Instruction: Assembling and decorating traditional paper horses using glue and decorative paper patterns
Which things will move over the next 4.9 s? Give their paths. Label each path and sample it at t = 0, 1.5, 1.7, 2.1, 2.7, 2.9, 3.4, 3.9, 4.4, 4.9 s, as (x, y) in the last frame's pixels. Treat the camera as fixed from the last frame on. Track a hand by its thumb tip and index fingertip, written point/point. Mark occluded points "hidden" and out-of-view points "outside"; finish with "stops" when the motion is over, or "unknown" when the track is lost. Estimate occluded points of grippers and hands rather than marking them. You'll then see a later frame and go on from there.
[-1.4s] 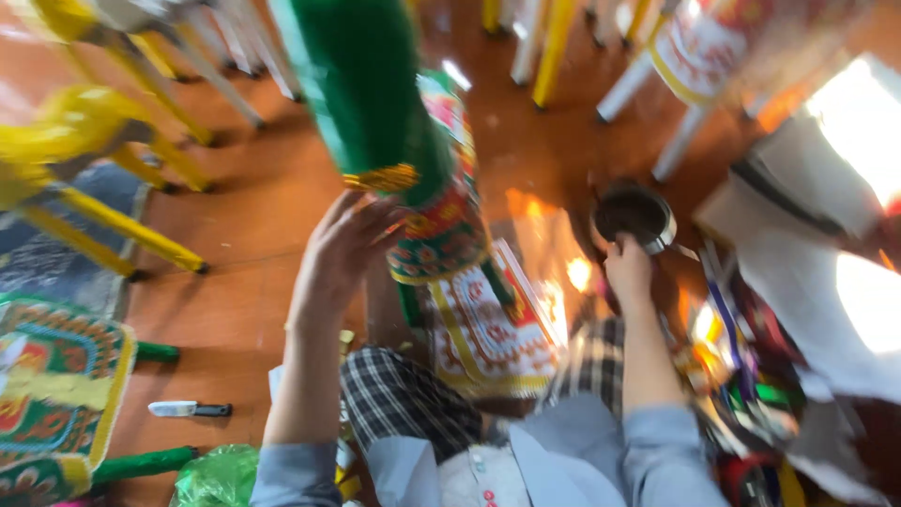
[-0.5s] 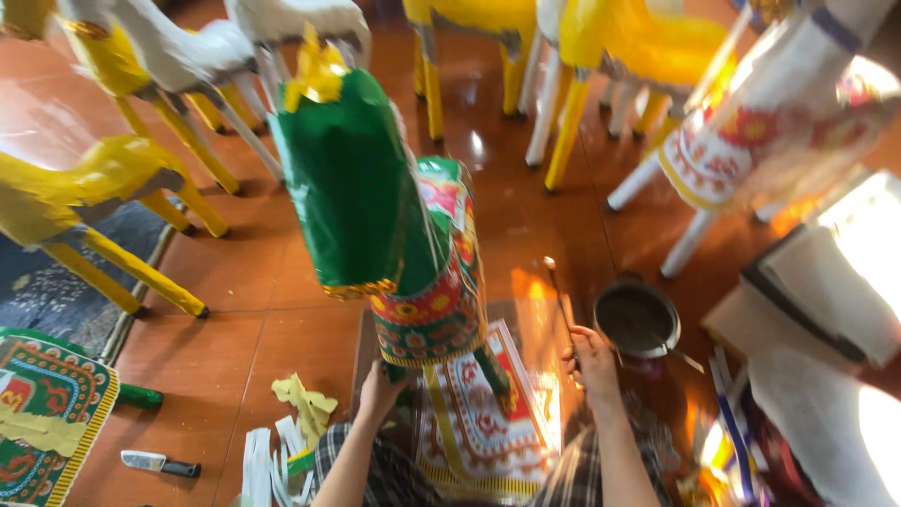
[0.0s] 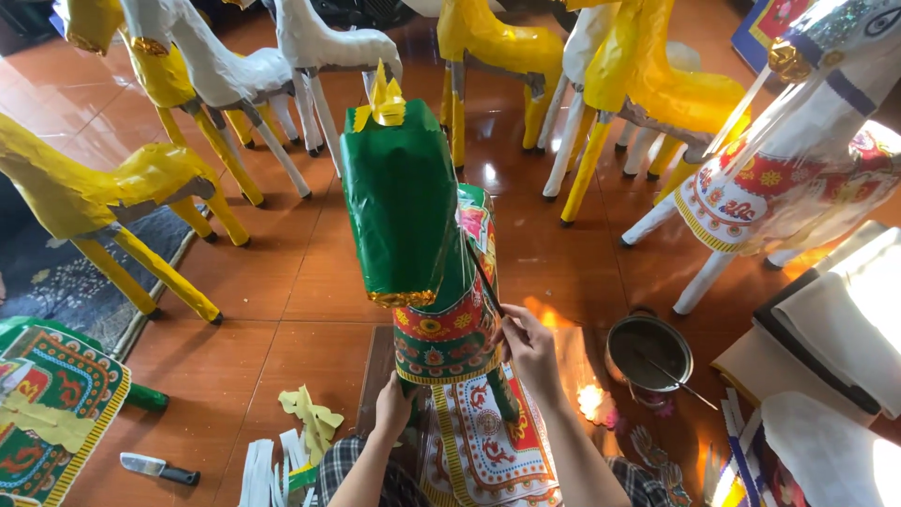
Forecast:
green decorated paper horse: (436, 275) (478, 264) (483, 268) (482, 268) (480, 266) (473, 264) (428, 275) (429, 266) (415, 273) (417, 275)
long dark glue brush: (489, 289) (391, 178) (328, 181) (325, 211) (316, 232) (302, 228) (309, 232) (312, 223) (312, 228) (329, 227)
left hand: (416, 384)/(406, 373) (423, 414)/(402, 383) (423, 413)/(414, 388) (422, 407)/(413, 398) (422, 409)/(413, 397) (414, 412)/(404, 382) (378, 256)/(369, 238) (391, 244)/(386, 229) (373, 245)/(369, 232) (374, 241)/(380, 233)
right hand: (504, 321)/(494, 308) (475, 206)/(445, 173) (334, 201)/(332, 217) (323, 234)/(324, 235) (305, 242)/(321, 258) (291, 238)/(307, 258) (297, 244)/(311, 262) (296, 235)/(314, 249) (294, 238)/(315, 257) (315, 243)/(326, 251)

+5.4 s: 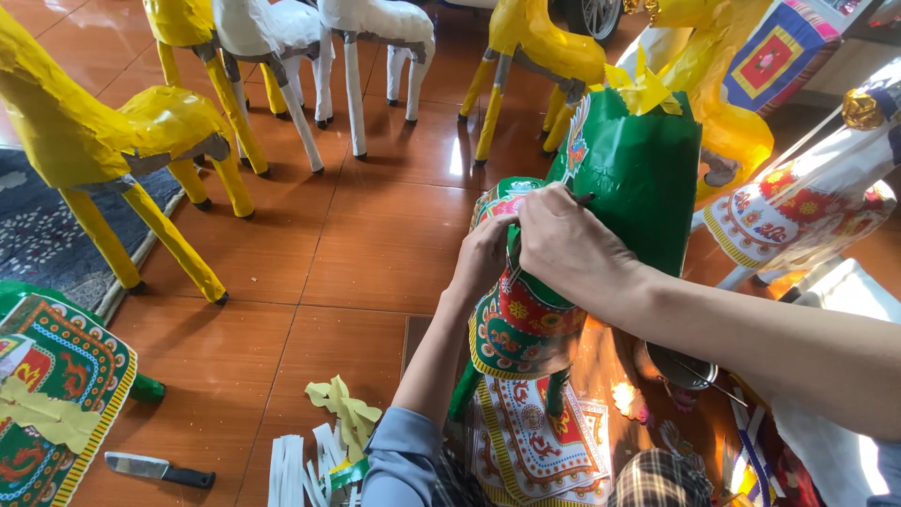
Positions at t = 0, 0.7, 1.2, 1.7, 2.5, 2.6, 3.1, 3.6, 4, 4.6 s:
long dark glue brush: (574, 206) (590, 194) (662, 80) (641, 99) (651, 115) (649, 118) (649, 115) (652, 124) (664, 157) (574, 147)
left hand: (508, 225)/(522, 217) (520, 232)/(522, 215) (520, 228)/(521, 216) (521, 236)/(528, 225) (518, 245)/(531, 213) (519, 244)/(531, 213) (518, 237)/(532, 209) (524, 242)/(539, 209) (513, 256)/(515, 220) (456, 337)/(453, 315)
right hand: (557, 220)/(557, 220) (565, 220)/(559, 214) (722, 129)/(741, 124) (696, 160)/(709, 148) (701, 168)/(713, 153) (702, 167)/(713, 150) (705, 168)/(714, 155) (712, 176)/(720, 158) (714, 174)/(709, 167) (539, 206)/(552, 204)

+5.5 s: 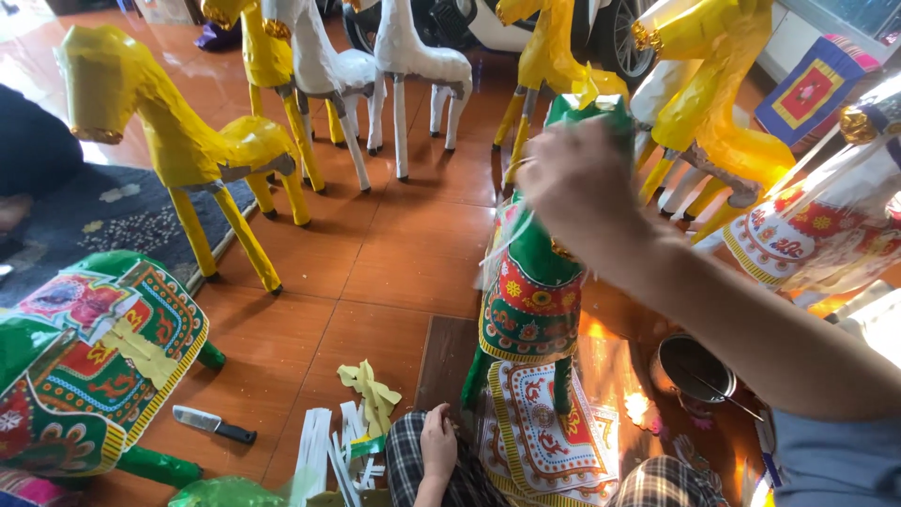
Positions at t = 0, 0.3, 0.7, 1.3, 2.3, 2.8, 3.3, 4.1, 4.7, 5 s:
long dark glue brush: (591, 221) (608, 249) (685, 178) (669, 175) (683, 193) (688, 268) (687, 384) hidden hidden hidden
purple paper strip: hidden hidden hidden hidden hidden hidden hidden hidden (776, 486) (838, 464)
left hand: (445, 417)/(449, 405) (447, 418)/(451, 406) (515, 318)/(510, 296) (575, 241)/(545, 198) (590, 224)/(525, 194) (556, 234)/(546, 214) (454, 363)/(454, 350) (439, 432)/(432, 434) (420, 426)/(409, 434) (425, 428)/(416, 439)
right hand: (556, 165)/(558, 176) (676, 238)/(646, 226) (729, 203)/(720, 180) (732, 194)/(726, 180) (708, 200)/(696, 187) (711, 305)/(702, 300) (704, 415)/(699, 404) (786, 506)/outside (774, 485)/(782, 493) (841, 473)/(838, 475)

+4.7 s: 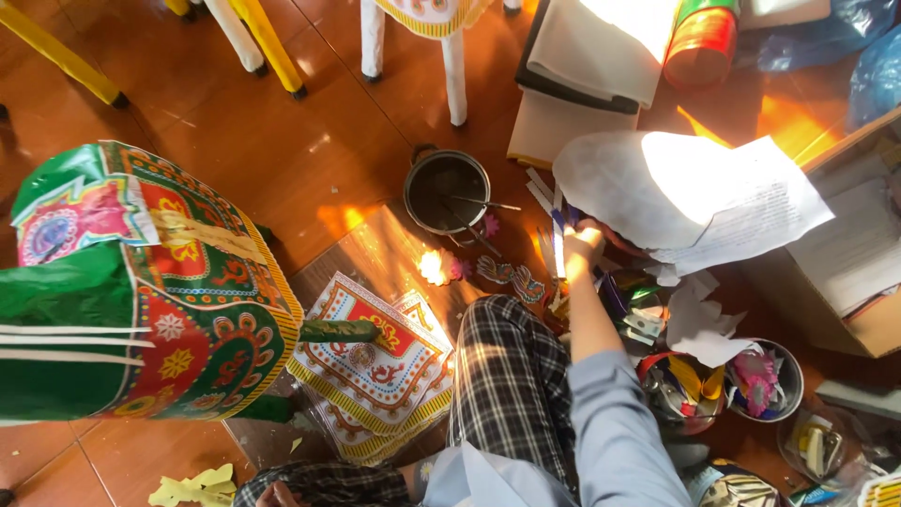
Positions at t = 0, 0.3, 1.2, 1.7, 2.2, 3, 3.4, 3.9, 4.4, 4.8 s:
purple paper strip: (567, 221) (582, 206) (302, 479) (299, 427) (195, 381) (40, 338) (95, 298) (112, 307) (84, 341) (63, 345)
left hand: (268, 468)/(271, 474) (271, 469)/(277, 474) outside/(283, 506) outside outside outside outside outside outside outside
right hand: (565, 223)/(574, 223) (585, 218)/(584, 220) outside (328, 428)/(313, 435) (332, 273)/(334, 277) (240, 210)/(244, 223) (208, 197)/(201, 191) (23, 258)/(29, 256) (17, 267)/(7, 245) (64, 275)/outside

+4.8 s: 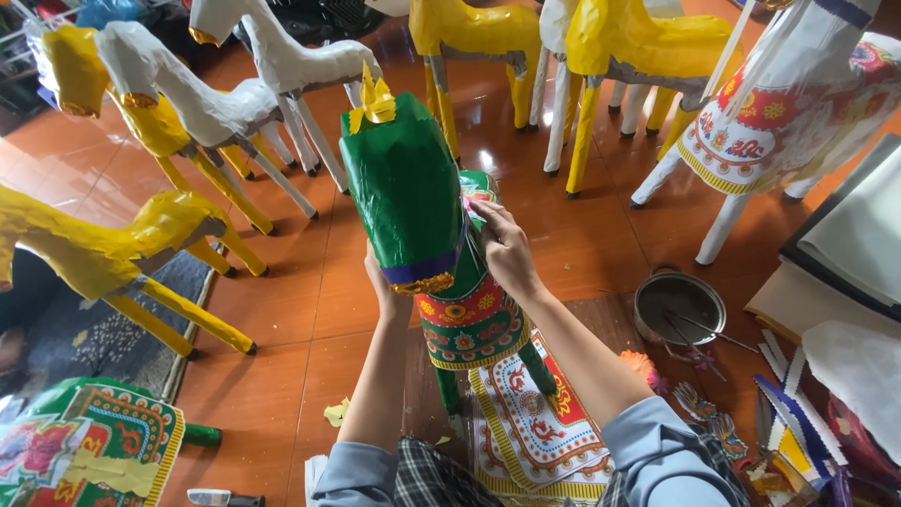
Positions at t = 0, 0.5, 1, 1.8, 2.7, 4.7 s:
purple paper strip: (420, 269) (423, 264) (421, 260) (384, 271) stops
left hand: (403, 233)/(411, 223) (414, 259)/(417, 239) (380, 246)/(412, 226) (325, 349)/(348, 333) outside/(326, 503) (243, 491)/(220, 495)
right hand: (481, 228)/(465, 205) (474, 238)/(456, 212) (467, 239)/(447, 211) (561, 335)/(552, 325) (622, 427)/(621, 423) unknown

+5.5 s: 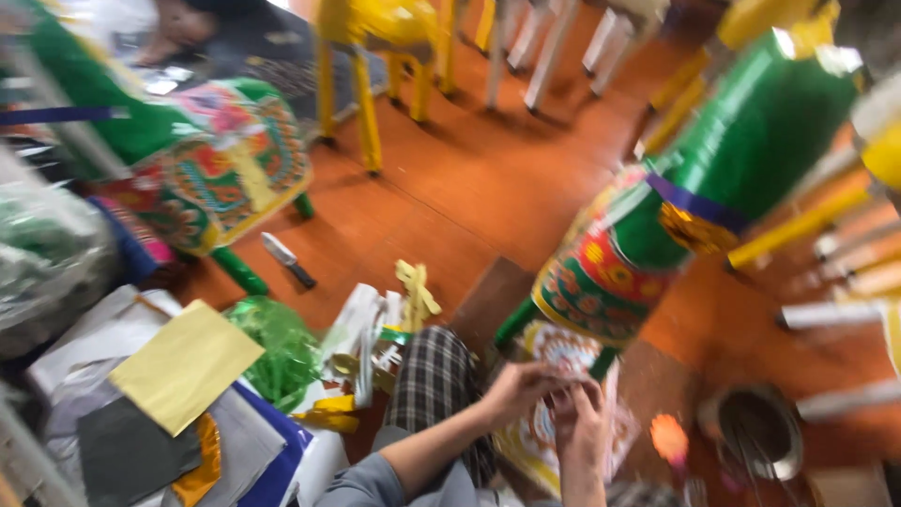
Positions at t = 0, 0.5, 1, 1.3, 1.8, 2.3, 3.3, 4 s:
white paper fringe tassel: (570, 376) (657, 436) (731, 419) (739, 492) (721, 392) (673, 399) (704, 297) (689, 291)
white paper fringe tassel: hidden (472, 394) (504, 373) (510, 382) (563, 374) (551, 394) (635, 206) (654, 219)
left hand: (561, 384)/(567, 378) (481, 339)/(477, 331) (513, 342)/(515, 350) (521, 373)/(522, 364) (575, 364)/(576, 353) (597, 376)/(604, 362) (631, 207)/(640, 170) (650, 226)/(668, 184)
right hand: (572, 384)/(574, 380) (668, 426)/(678, 421) (737, 429)/(728, 419) (727, 422)/(714, 414) (722, 393)/(725, 375) (611, 383)/(601, 373) (753, 259)/(755, 238) (763, 241)/(764, 217)

